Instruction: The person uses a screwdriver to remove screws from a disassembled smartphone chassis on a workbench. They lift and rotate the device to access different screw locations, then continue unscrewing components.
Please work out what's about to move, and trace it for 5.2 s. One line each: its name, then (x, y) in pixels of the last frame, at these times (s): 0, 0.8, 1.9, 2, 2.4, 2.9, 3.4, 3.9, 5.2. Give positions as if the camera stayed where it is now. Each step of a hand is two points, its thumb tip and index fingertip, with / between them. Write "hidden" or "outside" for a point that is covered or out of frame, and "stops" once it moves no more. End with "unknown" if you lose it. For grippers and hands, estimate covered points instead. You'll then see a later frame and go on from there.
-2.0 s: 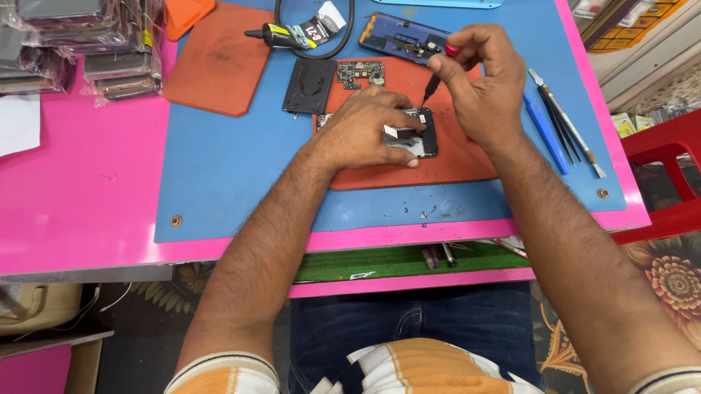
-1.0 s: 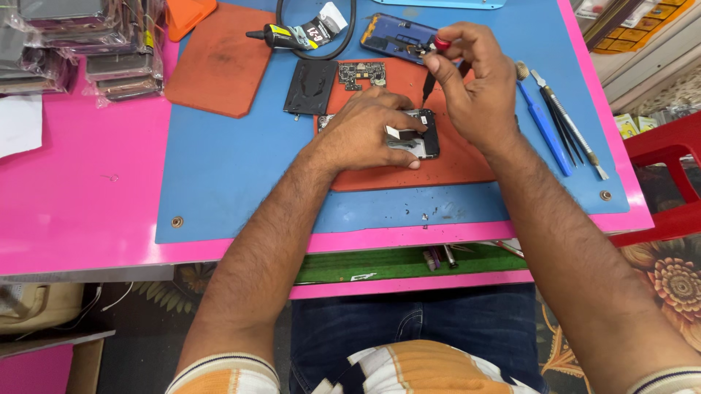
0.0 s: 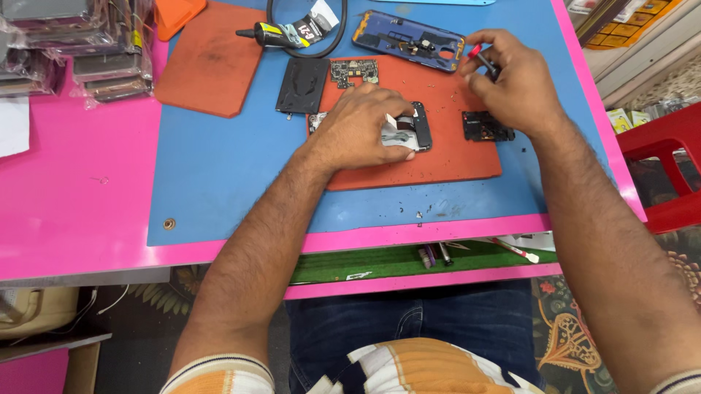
black precision screwdriver with red cap: (493, 69) (439, 103) (465, 124) (458, 131) (453, 141) (454, 144) (463, 128) (485, 127) (462, 86)
left hand: (406, 158)/(409, 113) (421, 157)/(389, 148) (407, 154)/(415, 139) stops
right hand: (473, 74)/(471, 41) (429, 111)/(429, 89) (436, 129)/(442, 111) (430, 136)/(436, 118) (429, 145)/(440, 124) (435, 146)/(433, 134) (439, 130)/(444, 99) (476, 133)/(518, 99) (463, 79)/(503, 45)

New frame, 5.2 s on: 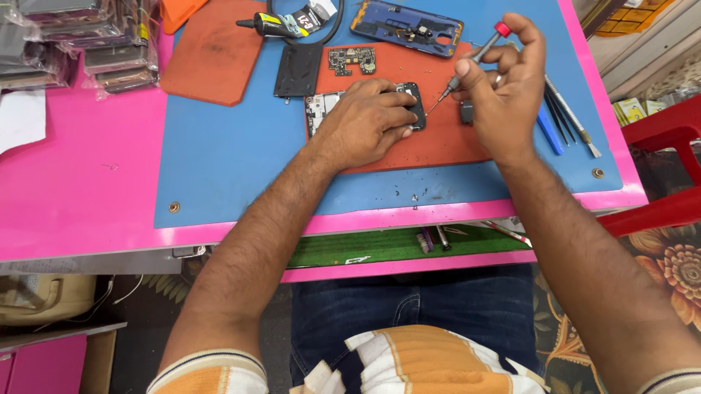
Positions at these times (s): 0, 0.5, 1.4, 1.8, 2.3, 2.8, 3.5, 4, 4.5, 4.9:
black precision screwdriver with red cap: (464, 70) (445, 82) (446, 82) (445, 82) (444, 83) (444, 83) (425, 94) stops
right hand: (465, 63)/(506, 26) (442, 74)/(476, 32) (443, 74)/(477, 33) (442, 77)/(475, 36) (442, 79)/(475, 42) (442, 81)/(475, 43) (410, 102)/(436, 62) (430, 89)/(435, 69) (417, 87)/(439, 62) (421, 74)/(440, 64)

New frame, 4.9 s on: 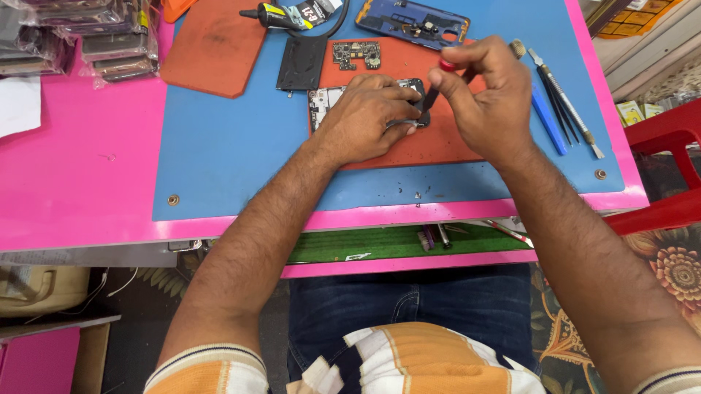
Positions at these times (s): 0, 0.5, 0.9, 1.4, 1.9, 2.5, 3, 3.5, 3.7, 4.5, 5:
black precision screwdriver with red cap: (433, 93) (429, 93) (439, 89) (431, 90) (431, 92) (433, 93) (506, 40) (456, 75) (451, 80) (448, 88) (482, 39)
right hand: (429, 68)/(449, 58) (429, 71)/(445, 56) (419, 94)/(456, 47) (421, 93)/(446, 54) (424, 87)/(447, 58) (435, 73)/(457, 58) (515, 15)/outside (437, 87)/(435, 60) (437, 86)/(434, 64) (430, 94)/(434, 71) (488, 35)/outside

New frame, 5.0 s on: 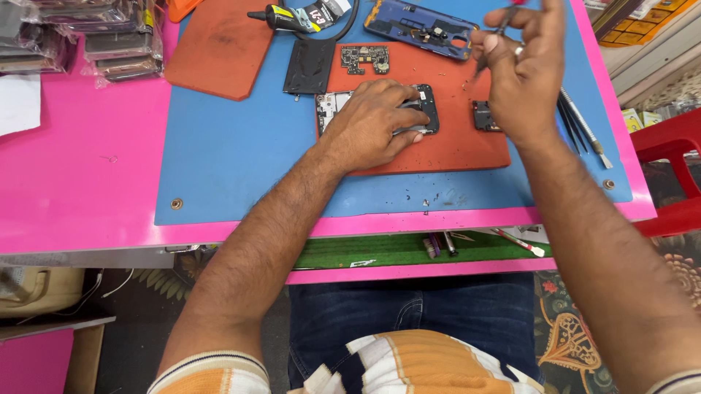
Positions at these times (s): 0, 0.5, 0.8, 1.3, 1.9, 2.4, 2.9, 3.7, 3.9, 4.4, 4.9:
black precision screwdriver with red cap: (491, 48) (460, 68) (458, 69) (447, 67) (447, 64) (446, 64) (442, 65) (497, 65) (493, 66) (468, 81) (457, 94)
left hand: (420, 141)/(423, 123) (418, 142)/(423, 126) (418, 142)/(423, 126) (418, 142)/(422, 126) (416, 142)/(423, 126) (416, 143)/(423, 127) (416, 143)/(423, 128) (416, 145)/(424, 116) (418, 142)/(421, 119) (416, 140)/(421, 111) (416, 123)/(407, 110)
right hand: (497, 44)/outside (457, 59)/(494, 32) (455, 58)/(490, 33) (453, 66)/(471, 30) (455, 46)/(470, 30) (452, 48)/(466, 25) (444, 57)/(463, 27) (480, 81)/(477, 51) (473, 80)/(475, 56) (453, 87)/(452, 70) (438, 100)/(441, 80)

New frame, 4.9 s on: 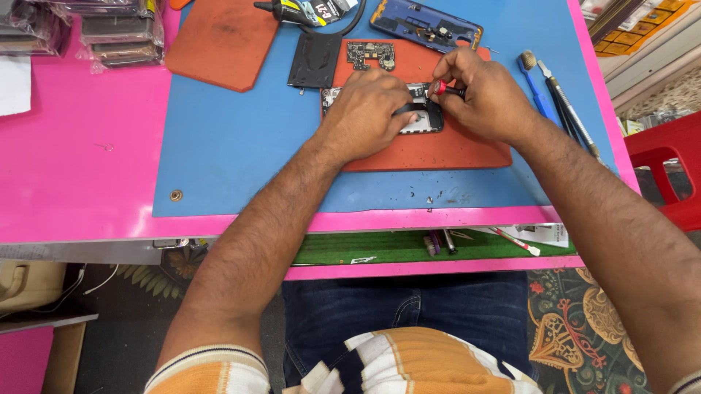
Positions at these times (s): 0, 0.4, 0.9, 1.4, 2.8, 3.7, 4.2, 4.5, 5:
black precision screwdriver with red cap: (458, 92) (460, 91) (460, 91) (458, 91) (457, 93) (455, 92) (437, 107) (425, 119) (424, 119)
left hand: (417, 119)/(408, 106) (407, 108)/(397, 105) (363, 105)/(362, 102) (364, 122)/(354, 116) (408, 90)/(391, 60) (392, 126)/(386, 68) (365, 49)/(355, 65) (352, 41)/(345, 56) (362, 93)/(371, 91)
right hand: (439, 97)/(443, 77) (440, 95)/(442, 77) (438, 97)/(444, 80) (437, 96)/(444, 80) (434, 96)/(440, 83) (432, 93)/(440, 83) (442, 109)/(417, 98) (429, 121)/(406, 108) (427, 120)/(403, 108)

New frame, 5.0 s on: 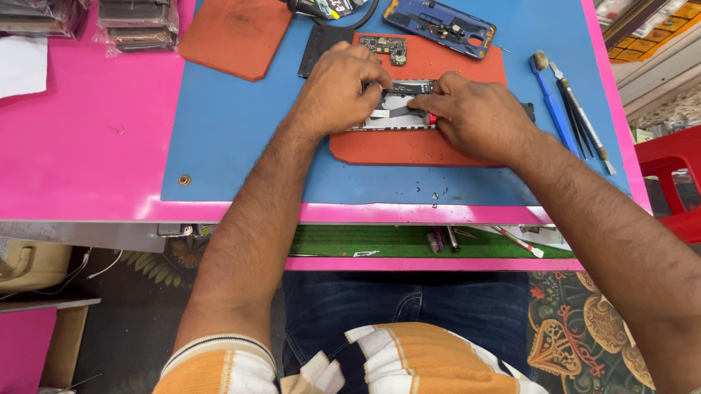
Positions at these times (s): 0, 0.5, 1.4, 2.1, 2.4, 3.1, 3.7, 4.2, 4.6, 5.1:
black precision screwdriver with red cap: (436, 118) (476, 99) (511, 52) (483, 48) (479, 49) (461, 57) (459, 51) (458, 49) (468, 43) (491, 47)
left hand: (375, 88)/(384, 87) (415, 131)/(404, 96) (421, 142)/(430, 94) (417, 140)/(428, 95) (417, 141)/(430, 96) (419, 145)/(425, 102) (430, 120)/(417, 105) (425, 109)/(409, 113) (425, 109)/(410, 111) (434, 107)/(414, 108)
right hand: (438, 119)/(415, 106) (465, 100)/(445, 76) (525, 27)/(567, 7) (489, 29)/(520, 16) (480, 34)/(514, 18) (462, 30)/(482, 13) (455, 23)/(468, 12) (461, 26)/(472, 11) (487, 21)/(496, 6) (509, 20)/(520, 8)

